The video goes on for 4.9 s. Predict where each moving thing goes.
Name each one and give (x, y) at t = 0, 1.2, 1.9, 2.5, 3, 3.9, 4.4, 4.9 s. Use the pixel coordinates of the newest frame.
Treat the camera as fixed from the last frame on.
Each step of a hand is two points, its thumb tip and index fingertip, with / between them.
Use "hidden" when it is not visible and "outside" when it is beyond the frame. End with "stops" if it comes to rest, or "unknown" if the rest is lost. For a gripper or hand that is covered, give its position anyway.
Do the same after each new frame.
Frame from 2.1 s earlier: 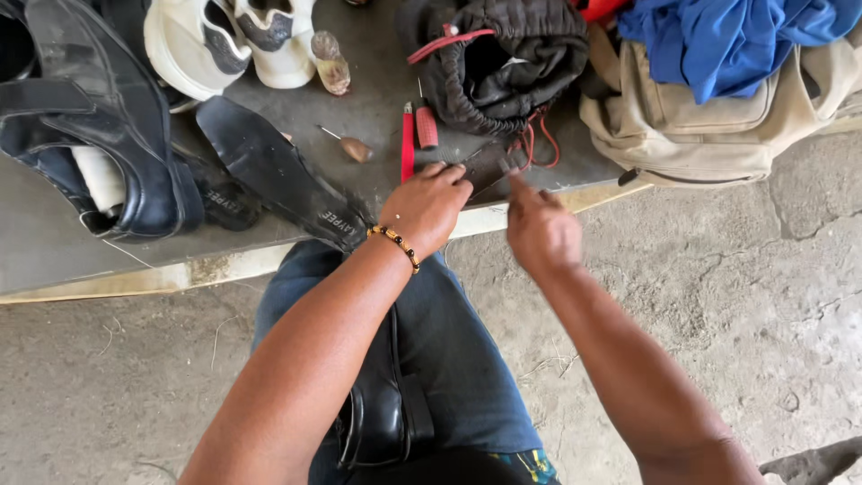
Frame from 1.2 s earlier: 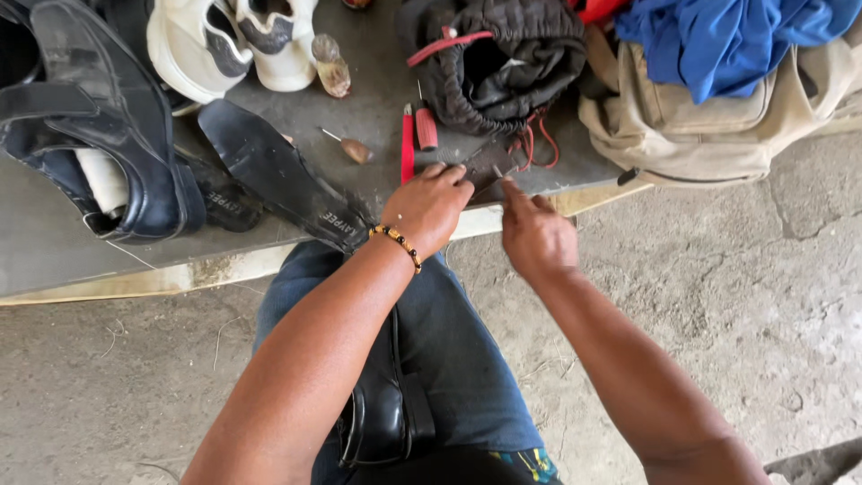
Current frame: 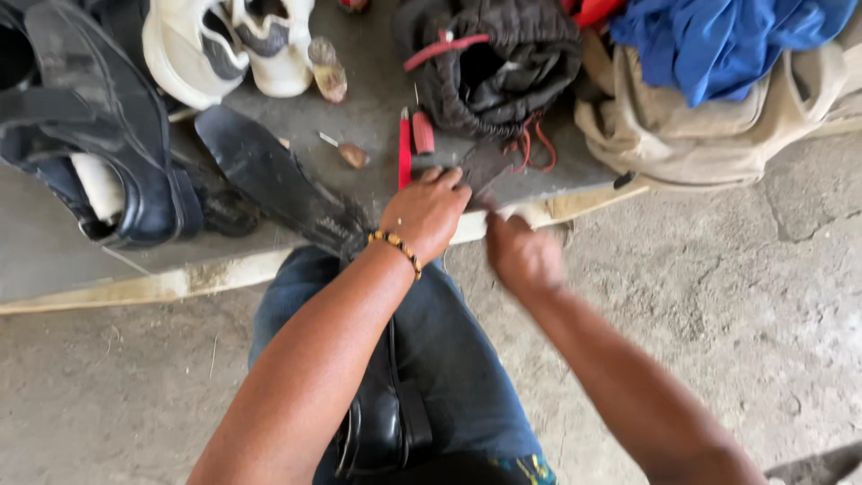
dark sandpaper roll: (481, 170) (480, 165) (476, 167) (473, 173) (456, 192) (447, 197) (454, 192) (463, 207)
wooden-handled awl: hidden hidden hidden hidden (534, 345) (528, 318) (526, 303) (528, 289)
left hand: (456, 200)/(464, 198) (452, 197)/(460, 195) (447, 198)/(458, 195) (449, 199)/(458, 198) (459, 200)/(461, 166) (457, 205)/(455, 172) (463, 199)/(464, 168) (479, 200)/(473, 185)
right hand: (490, 224)/(491, 216) (482, 226)/(477, 202) (477, 226)/(472, 201) (499, 251)/(501, 226) (545, 339)/(509, 316) (538, 318)/(510, 283) (533, 297)/(507, 264) (532, 298)/(521, 263)

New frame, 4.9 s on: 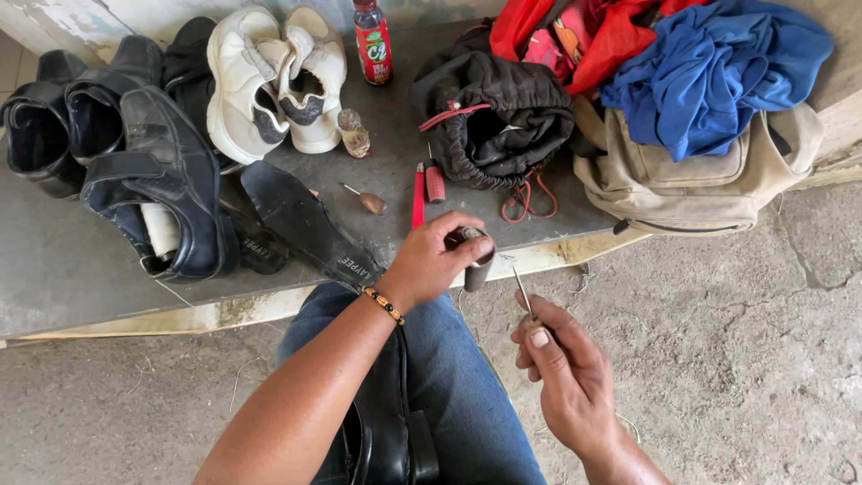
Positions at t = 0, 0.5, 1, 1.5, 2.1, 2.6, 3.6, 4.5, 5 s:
dark sandpaper roll: (474, 251) (500, 263) (495, 266) (484, 252) (483, 252) (473, 256) (493, 126) (487, 144) hidden
wooden-handled awl: (533, 327) (529, 337) (530, 340) (521, 340) (519, 341) (532, 339) (550, 326) (498, 376) (462, 429)
black leather loafer: (387, 418) (387, 418) (387, 418) (387, 418) (387, 418) (387, 418) (387, 418) (387, 418) (358, 415)
left hand: (488, 244)/(483, 231) (525, 272)/(524, 240) (517, 274)/(517, 245) (509, 262)/(507, 230) (510, 263)/(506, 232) (493, 258)/(490, 235) (491, 137)/(483, 120) (333, 356)/(338, 341) (392, 461)/(387, 448)
right hand: (537, 336)/(527, 303) (506, 344)/(519, 314) (508, 348)/(522, 312) (500, 349)/(509, 311) (498, 347)/(504, 312) (515, 350)/(521, 315) (538, 334)/(540, 305) (480, 385)/(479, 373) (449, 432)/(442, 418)

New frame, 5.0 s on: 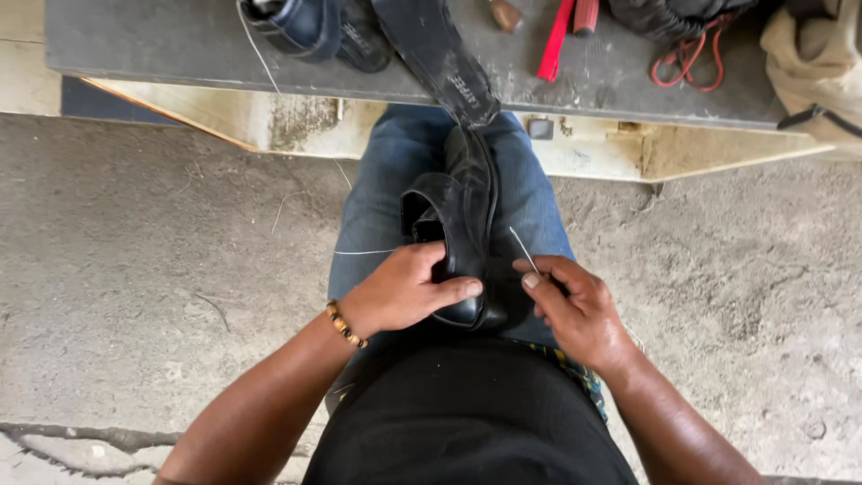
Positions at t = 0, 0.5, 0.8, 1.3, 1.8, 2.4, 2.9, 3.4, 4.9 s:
wooden-handled awl: (541, 278) (576, 308) (568, 313) (543, 296) (534, 286) (504, 281) (488, 275) (516, 295) (560, 317)
black leather loafer: (462, 226) (504, 220) (501, 214) (489, 211) (470, 212) (470, 214) (462, 215) (481, 226) (470, 230)
left hand: (472, 285)/(464, 275) (474, 301)/(485, 269) (494, 297)/(493, 269) (491, 294)/(489, 269) (480, 290)/(478, 263) (473, 302)/(474, 285) (469, 299)/(459, 296) (478, 309)/(483, 283) (475, 304)/(471, 282)
right hand: (529, 276)/(521, 264) (563, 321)/(549, 289) (555, 329)/(542, 284) (554, 319)/(532, 283) (544, 298)/(519, 269) (549, 300)/(510, 278) (527, 292)/(491, 275) (557, 316)/(519, 292) (547, 330)/(527, 292)

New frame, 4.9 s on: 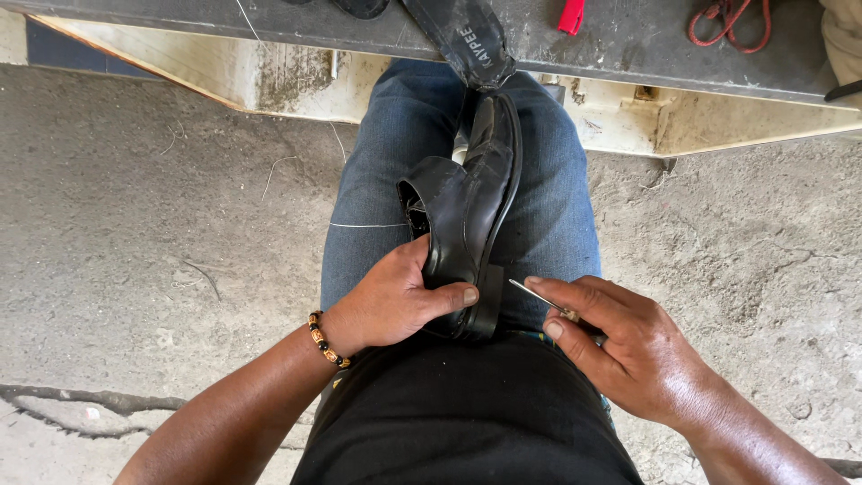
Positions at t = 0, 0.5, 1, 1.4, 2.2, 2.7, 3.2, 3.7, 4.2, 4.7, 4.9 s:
wooden-handled awl: (566, 313) (562, 308) (542, 322) (538, 318) (531, 331) (531, 319) (544, 280) (561, 298) (573, 306) stops
black leather loafer: (471, 213) (474, 210) (462, 195) (462, 195) (462, 195) (462, 195) (467, 211) (509, 210) (503, 209) (515, 212) (507, 208)
left hand: (473, 293)/(470, 269) (464, 263)/(431, 256) (497, 297)/(508, 286) (496, 290)/(505, 284) (501, 288)/(506, 284) (485, 268)/(480, 280) (489, 277)/(472, 249) (493, 308)/(503, 262) (475, 300)/(491, 274) (482, 322)/(513, 276) (481, 311)/(506, 281)
right hand: (551, 325)/(531, 283) (540, 325)/(528, 278) (511, 337)/(511, 291) (541, 328)/(511, 287) (540, 325)/(499, 294) (537, 323)/(497, 295) (517, 289)/(521, 272) (524, 313)/(540, 291) (560, 322)/(543, 282) (575, 318)/(544, 286) (571, 314)/(541, 282)

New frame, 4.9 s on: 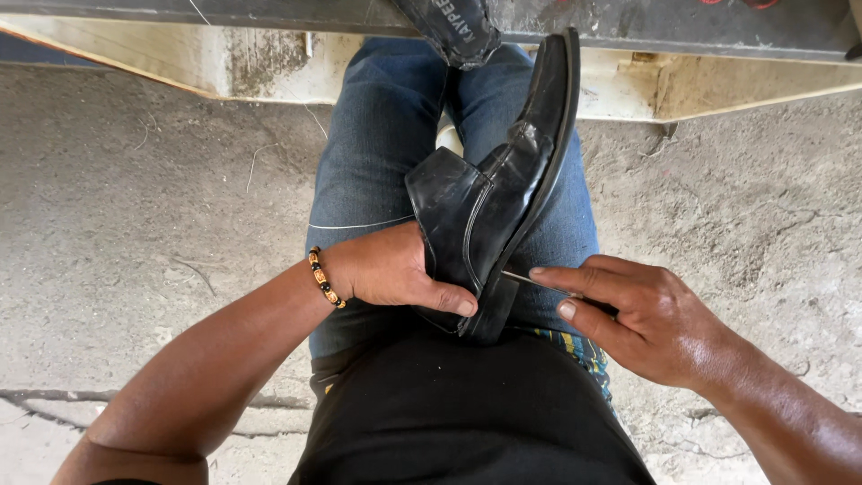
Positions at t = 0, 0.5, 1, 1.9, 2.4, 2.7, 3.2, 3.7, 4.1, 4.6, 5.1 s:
wooden-handled awl: (568, 292) (529, 287) (506, 296) (527, 292) (522, 272) (509, 273) (583, 291) hidden hidden hidden hidden
black leather loafer: (496, 195) (511, 200) (519, 204) (479, 201) (464, 208) (480, 193) (581, 203) (592, 215) stops
left hand: (471, 309)/(497, 273) (473, 321)/(497, 286) (474, 334)/(488, 289) (449, 328)/(494, 263) (447, 302)/(455, 297) (475, 306)/(494, 244) (534, 325)/(535, 286) (535, 335)/(569, 279) (542, 331)/(559, 290) (538, 341)/(558, 288) (543, 334)/(576, 278)
right hand: (567, 306)/(534, 272) (567, 311)/(530, 275) (559, 324)/(515, 290) (549, 306)/(508, 274) (541, 285)/(496, 261) (544, 290)/(503, 259) (635, 323)/(588, 278) (622, 327)/(585, 295) (615, 323)/(586, 296) (607, 328)/(583, 303) (601, 324)/(580, 301)

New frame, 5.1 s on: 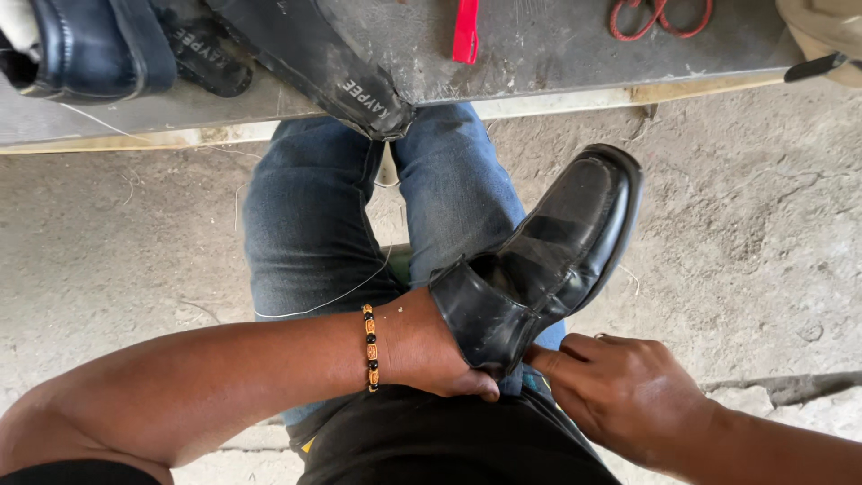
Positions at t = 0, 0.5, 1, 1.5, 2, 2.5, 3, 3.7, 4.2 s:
wooden-handled awl: hidden (512, 369) (515, 348) (502, 363) (528, 384) (525, 382) (500, 167) outside outside
black leather loafer: (532, 269) (487, 289) (464, 278) (457, 283) (461, 287) (450, 289) (398, 282) (393, 266) (399, 276)
red-handled awl: hidden hidden outside outside outside outside outside outside (503, 237)
left hand: (496, 395)/(525, 333) (479, 424)/(490, 346) (463, 374)/(461, 337) (454, 379)/(461, 354) (466, 392)/(467, 339) (457, 385)/(453, 338) (416, 338)/(419, 300) (408, 336)/(419, 294) (415, 341)/(417, 324)
right hand: (550, 381)/(528, 360) (547, 398)/(509, 357) (501, 362)/(531, 357) (519, 393)/(499, 374) (522, 404)/(509, 357) (496, 395)/(495, 337) (496, 184)/(496, 139) outside (527, 247)/(491, 217)

